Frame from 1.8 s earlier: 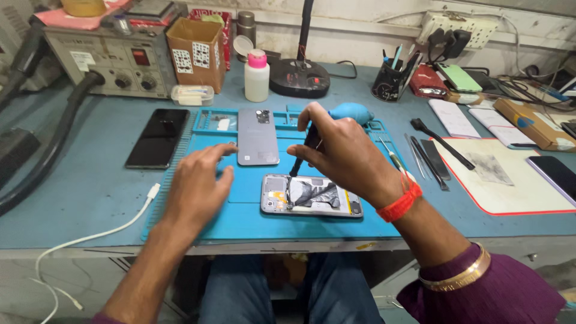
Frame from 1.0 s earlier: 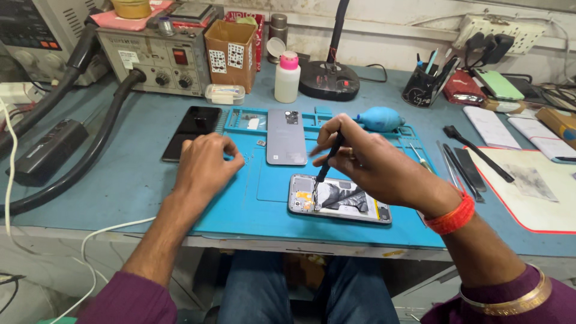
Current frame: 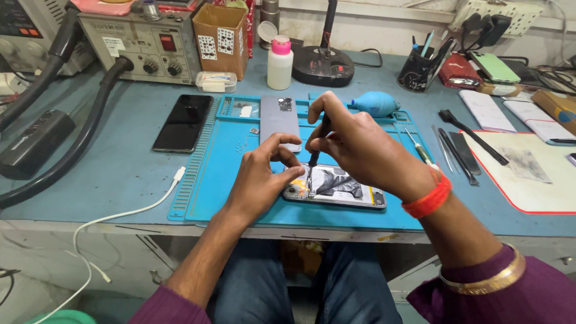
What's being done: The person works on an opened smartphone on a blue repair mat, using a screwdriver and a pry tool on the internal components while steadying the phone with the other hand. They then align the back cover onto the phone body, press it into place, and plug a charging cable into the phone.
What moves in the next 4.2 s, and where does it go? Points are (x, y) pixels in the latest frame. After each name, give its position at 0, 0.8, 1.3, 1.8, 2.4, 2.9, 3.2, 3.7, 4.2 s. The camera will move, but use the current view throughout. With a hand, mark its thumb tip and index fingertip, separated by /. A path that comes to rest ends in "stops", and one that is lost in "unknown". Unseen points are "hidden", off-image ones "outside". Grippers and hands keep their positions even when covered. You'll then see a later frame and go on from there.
black precision screwdriver: (318, 148) (332, 133) (333, 132) (333, 139) (323, 157) (323, 159) (326, 156) (321, 164) (324, 160)
left hand: (302, 170)/(300, 142) (301, 177)/(300, 144) (300, 171)/(297, 141) (303, 183)/(302, 155) (291, 208)/(306, 177) (268, 184)/(281, 158) (236, 154)/(238, 138) (240, 154)/(234, 152) (238, 155)/(233, 152)
right hand: (311, 142)/(316, 116) (330, 129)/(344, 100) (334, 126)/(348, 95) (335, 138)/(339, 105) (318, 168)/(315, 135) (314, 160)/(319, 132) (322, 158)/(331, 138) (314, 168)/(312, 147) (320, 160)/(333, 139)

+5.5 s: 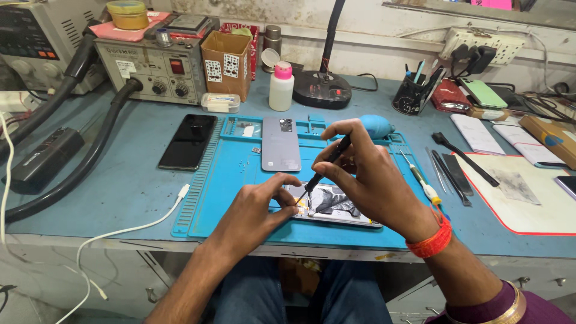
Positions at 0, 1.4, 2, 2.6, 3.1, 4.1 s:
black precision screwdriver: (322, 170) (304, 163) (303, 163) stops
left hand: (296, 211)/(298, 184) (287, 195)/(292, 170) (287, 193)/(292, 170) (289, 198)/(290, 170) (287, 195)/(288, 169) (285, 197)/(285, 171)
right hand: (319, 168)/(331, 138) (304, 169)/(293, 147) (299, 164)/(296, 141) (294, 166)/(293, 142) (295, 153)/(307, 135) (291, 152)/(297, 128)

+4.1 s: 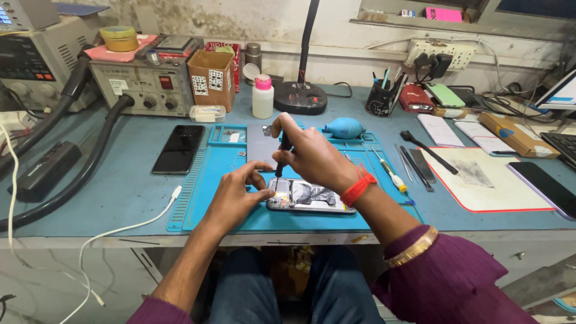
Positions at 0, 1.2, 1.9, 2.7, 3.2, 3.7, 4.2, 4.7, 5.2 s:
left hand: (271, 195)/(270, 172) (271, 188)/(267, 164) (262, 196)/(268, 170) (249, 184)/(253, 167) (229, 176)/(227, 160) (232, 171)/(227, 172) (237, 173)/(231, 170) (241, 174)/(239, 163) (263, 184)/(265, 170)
right hand: (274, 153)/(278, 131) (280, 151)/(283, 128) (273, 161)/(270, 137) (268, 156)/(275, 134) (273, 164)/(267, 145) (269, 158)/(275, 134) (269, 160)/(270, 137) stops

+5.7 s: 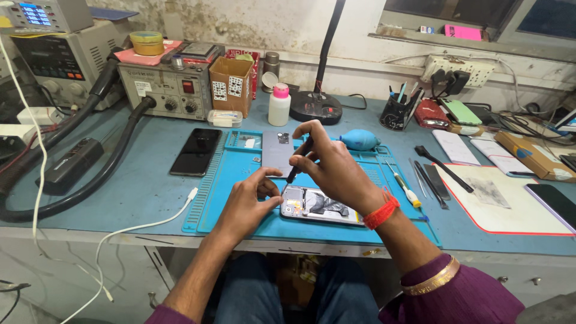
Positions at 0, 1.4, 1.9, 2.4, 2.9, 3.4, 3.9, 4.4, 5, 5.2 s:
black precision screwdriver: (296, 167) (292, 179) stops
left hand: (282, 200)/(282, 175) (276, 215)/(279, 183) (277, 207)/(280, 181) (269, 194)/(272, 176) (247, 179)/(242, 169) (248, 173)/(241, 170) (248, 173)/(241, 172) (250, 172)/(244, 170) (253, 175)/(251, 166) (253, 173)/(254, 165)
right hand: (291, 160)/(299, 136) (285, 180)/(283, 157) (281, 182)/(281, 159) (282, 182)/(277, 161) (287, 178)/(290, 157) (282, 176)/(284, 153) (285, 182)/(283, 161) (285, 178)/(292, 154) (284, 187)/(279, 162) (284, 182)/(288, 157)

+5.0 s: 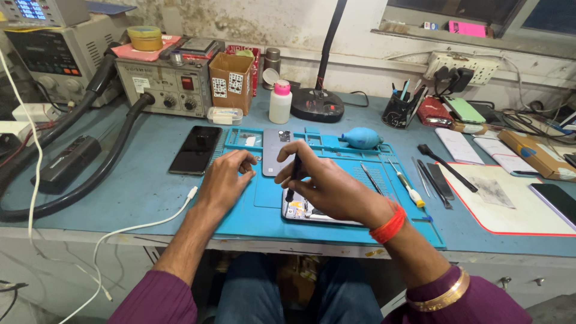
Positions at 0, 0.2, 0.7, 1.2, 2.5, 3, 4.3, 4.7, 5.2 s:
black precision screwdriver: (292, 184) (292, 183) (293, 183) (302, 165) (313, 164) stops
left hand: (253, 174)/(252, 164) (254, 171)/(254, 163) (280, 195)/(282, 180) (280, 203)/(283, 179) (286, 197)/(302, 164) (287, 195)/(301, 163) (246, 179)/(239, 177) (245, 179)/(233, 177) (245, 180)/(235, 179)
right hand: (285, 186)/(280, 161) (285, 181)/(289, 156) (286, 178)/(293, 157) (298, 160)/(309, 136) (307, 158)/(313, 131) (309, 159)/(303, 134) (312, 157)/(311, 135) (309, 158)/(308, 133) (309, 160)/(307, 134)

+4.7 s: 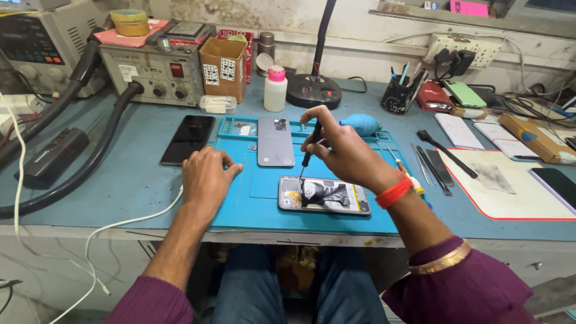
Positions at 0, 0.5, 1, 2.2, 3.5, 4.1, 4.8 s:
left hand: (241, 170)/(229, 168) (241, 170)/(230, 170) (234, 173)/(223, 174) (268, 172)/(267, 162) (283, 183)/(284, 160) stops

